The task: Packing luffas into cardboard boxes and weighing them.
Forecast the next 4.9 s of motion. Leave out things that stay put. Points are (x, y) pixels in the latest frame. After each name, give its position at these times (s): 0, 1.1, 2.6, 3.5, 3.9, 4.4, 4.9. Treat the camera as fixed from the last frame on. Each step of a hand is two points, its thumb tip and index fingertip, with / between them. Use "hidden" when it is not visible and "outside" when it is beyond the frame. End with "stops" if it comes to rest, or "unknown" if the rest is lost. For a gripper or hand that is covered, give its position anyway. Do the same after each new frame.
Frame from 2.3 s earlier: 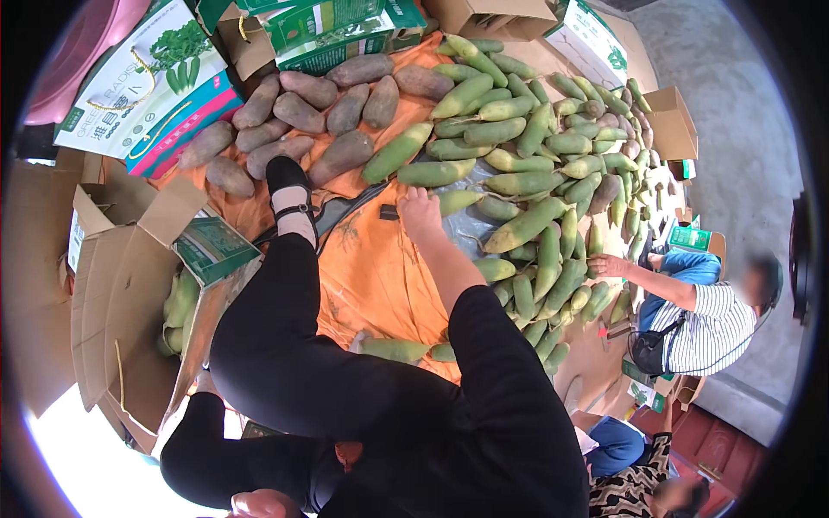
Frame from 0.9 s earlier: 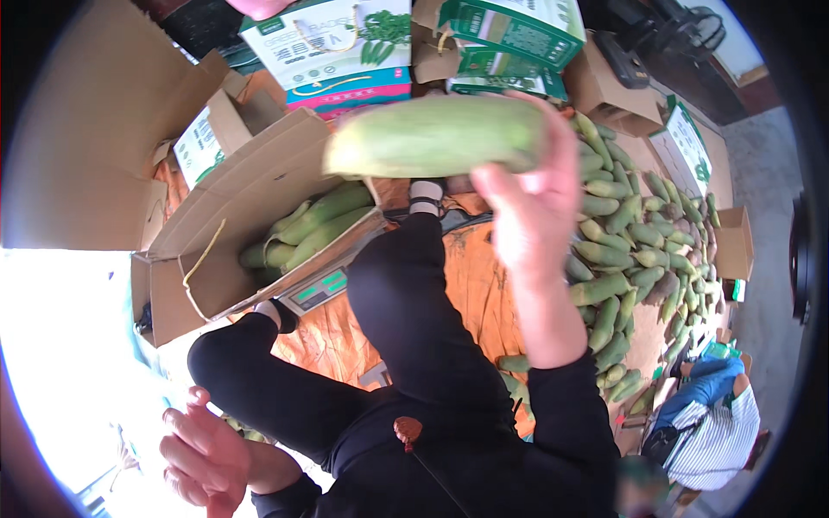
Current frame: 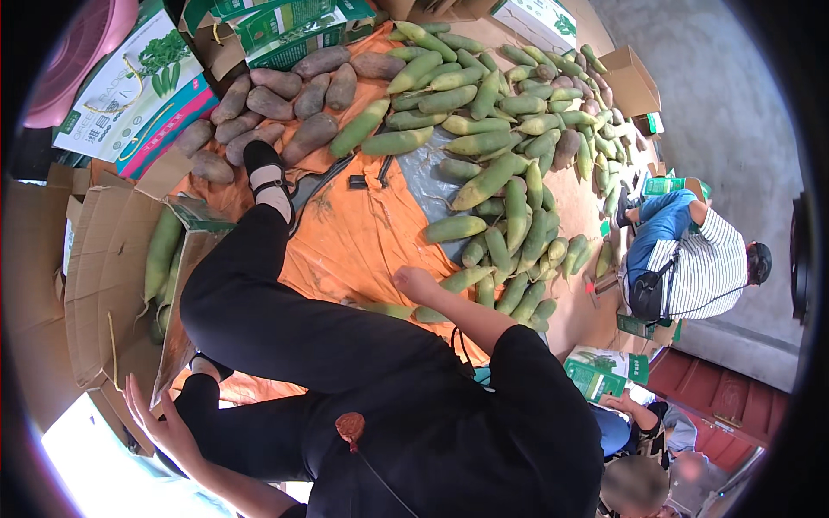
green-and-white cardboard box with yellow handle: (143, 291) (143, 291) (143, 291) (124, 324) (151, 441) (219, 469) (201, 473)
left hand: (157, 393)/(130, 377) (166, 388)/(164, 376) (115, 406)/(117, 401) (135, 399)/(142, 407) (197, 503)/(192, 498) (225, 493)/(221, 494) (163, 497)/(156, 493)
right hand: (396, 282)/(396, 277) (386, 279)/(386, 274) (281, 148)/(284, 145) (135, 221)/(145, 200) (131, 400)/(130, 380) (172, 452)/(171, 445) (133, 381)/(138, 378)

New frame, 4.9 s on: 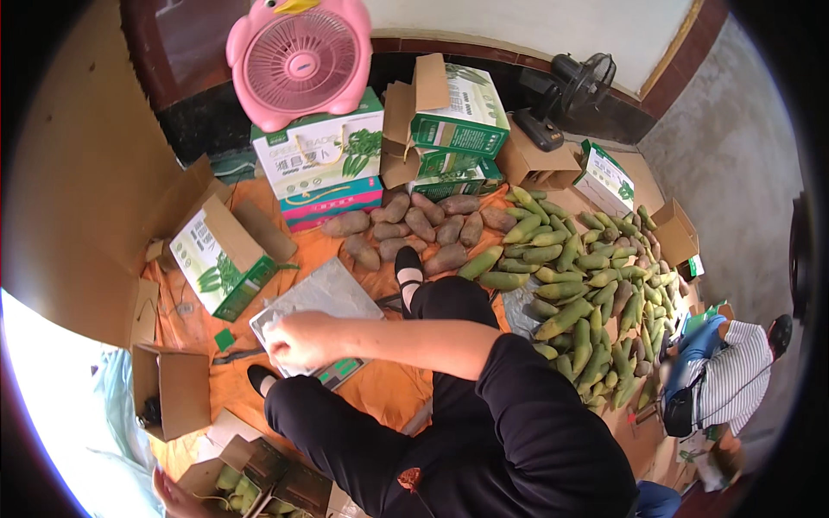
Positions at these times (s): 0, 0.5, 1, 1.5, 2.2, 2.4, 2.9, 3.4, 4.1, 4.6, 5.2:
green-and-white cardboard box with yellow handle: (453, 109) (453, 109) (453, 109) (459, 111) (513, 149) (482, 183) (310, 275) (313, 307) (302, 307) (294, 308) (307, 306)
left hand: (162, 478)/(154, 470) (317, 176)/(321, 172) (381, 105)/(373, 114) (437, 117)/(433, 119) (464, 205)/(468, 199) (408, 230)/(422, 221) (267, 362)/(264, 357) (287, 379)/(288, 357) (286, 373)/(281, 350) (287, 360)/(281, 348) (294, 364)/(286, 353)
right hand: (278, 357)/(281, 359) (345, 368)/(343, 361) (361, 347)/(361, 342) (385, 355)/(386, 341) (360, 363)/(358, 357) (360, 361)/(359, 360) (356, 381)/(345, 376) (345, 387)/(337, 373) (483, 334)/(483, 332) (529, 360)/(528, 355) (553, 356)/(560, 341)

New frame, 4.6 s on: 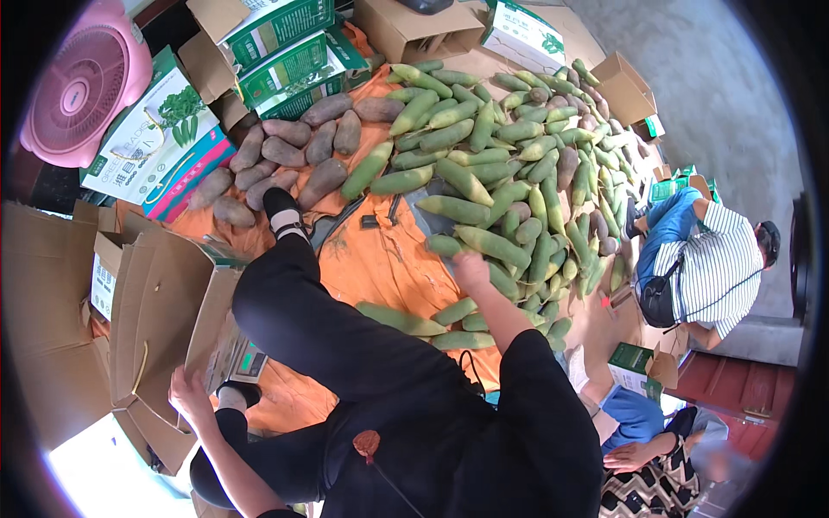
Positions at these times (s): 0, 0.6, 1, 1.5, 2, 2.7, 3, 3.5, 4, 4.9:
green-and-white cardboard box with yellow handle: (168, 330) (179, 319) (169, 324) (173, 325) (168, 330) (172, 339) (170, 333) (169, 330) (172, 326) (179, 343)
green luffa: hidden (479, 239) (468, 241) (295, 158) (164, 345) hidden hidden hidden hidden hidden
green luffa: (399, 319) (399, 319) (399, 319) (399, 319) (399, 319) (399, 319) (399, 319) (396, 320) (383, 312) (125, 366)
left hand: (193, 375)/(184, 367) (200, 375)/(189, 369) (201, 375)/(193, 370) (205, 372)/(196, 368) (199, 379)/(192, 375) (196, 376)/(189, 371) (196, 373)/(189, 370) (192, 377)/(183, 372) (199, 377)/(192, 373) (203, 370)/(200, 373)
right hand: (459, 269)/(458, 262) (491, 254)/(496, 234) (482, 257)/(483, 235) (292, 197)/(277, 139) (177, 331)/(169, 323) (140, 287)/(124, 254) (382, 216)/(382, 203) (423, 326)/(423, 309) (398, 331)/(398, 307) (159, 341)/(128, 328)

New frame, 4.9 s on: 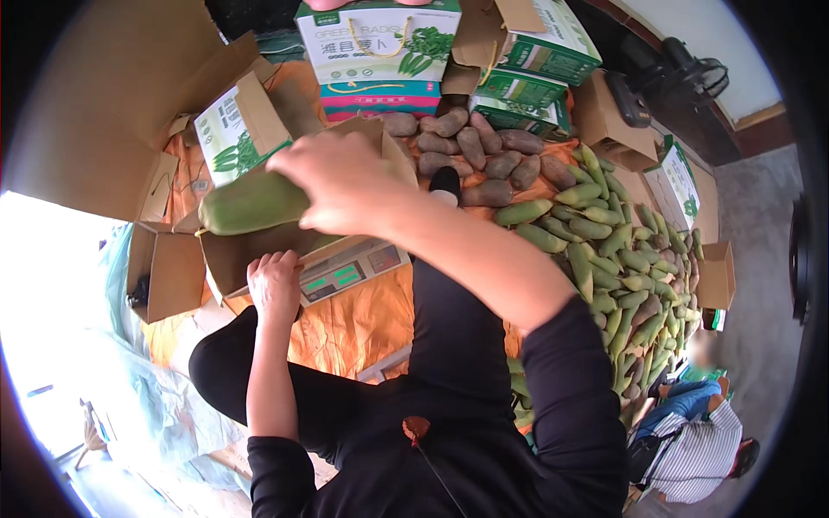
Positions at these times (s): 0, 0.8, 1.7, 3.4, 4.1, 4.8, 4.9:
green-and-white cardboard box with yellow handle: (298, 227) (287, 198) (281, 210) (296, 220) (301, 211) (298, 207) (293, 205)
green luffa: (256, 202) hidden hidden (312, 219) stops
green luffa: (561, 283) (561, 283) (555, 283) (382, 206) (366, 217) stops
left hand: (297, 266)/(292, 266) (281, 269)/(276, 265) (268, 268)/(263, 261) (296, 275)/(295, 271) (290, 269)/(288, 263) (282, 267)/(278, 259) (280, 269)/(275, 261)
right hand: (311, 211)/(285, 172) (273, 243)/(263, 223) (560, 301)/(580, 297) (414, 201)/(410, 181) (425, 185)/(416, 167) (513, 327)/(530, 311) (509, 329)/(528, 312)

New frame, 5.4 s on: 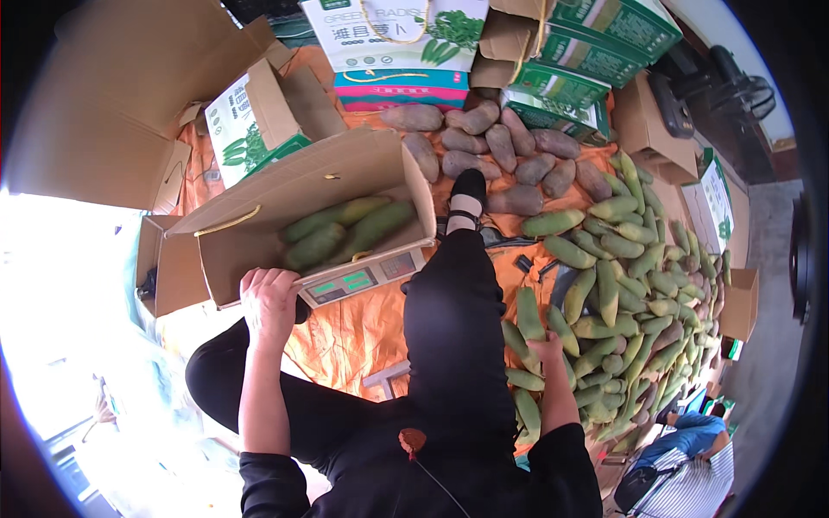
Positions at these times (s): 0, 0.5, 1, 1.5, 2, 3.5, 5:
green luffa: (530, 315) (502, 205) (299, 224) stops
green luffa: hidden hidden hidden hidden hidden (524, 242) (505, 303)
left hand: (296, 285)/(294, 280) (298, 283)/(296, 280) (301, 283)/(297, 279) (286, 283)/(285, 267) (213, 299)/(214, 269) (233, 303)/(231, 281) (216, 280)/(217, 265)
right hand: (528, 342)/(540, 330) (529, 267)/(541, 211) (315, 235)/(318, 193) (514, 248)/(519, 232) (481, 325)/(485, 314) (540, 273)/(553, 245) (521, 300)/(528, 283)

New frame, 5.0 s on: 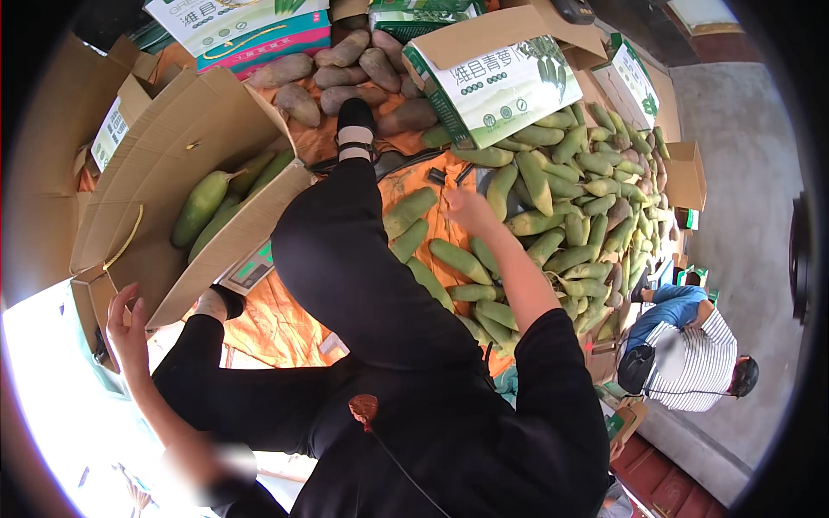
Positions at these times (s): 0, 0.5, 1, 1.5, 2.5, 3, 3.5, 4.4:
green luffa: (460, 260) (448, 252) (450, 214) (455, 124) (242, 184) stops
left hand: (137, 303)/(134, 288) (140, 306)/(134, 291) (145, 304)/(137, 290) (143, 304)/(135, 290) (130, 303)/(124, 290) (126, 302)/(123, 291) (141, 264)/(138, 253) (131, 308)/(126, 296)
right hand: (446, 214)/(449, 196) (444, 261)/(446, 240) (449, 260)/(455, 240) (456, 139)/(494, 80) (331, 117)/(330, 91) (428, 245)/(432, 240) (447, 227)/(456, 216) (392, 231)/(390, 218)

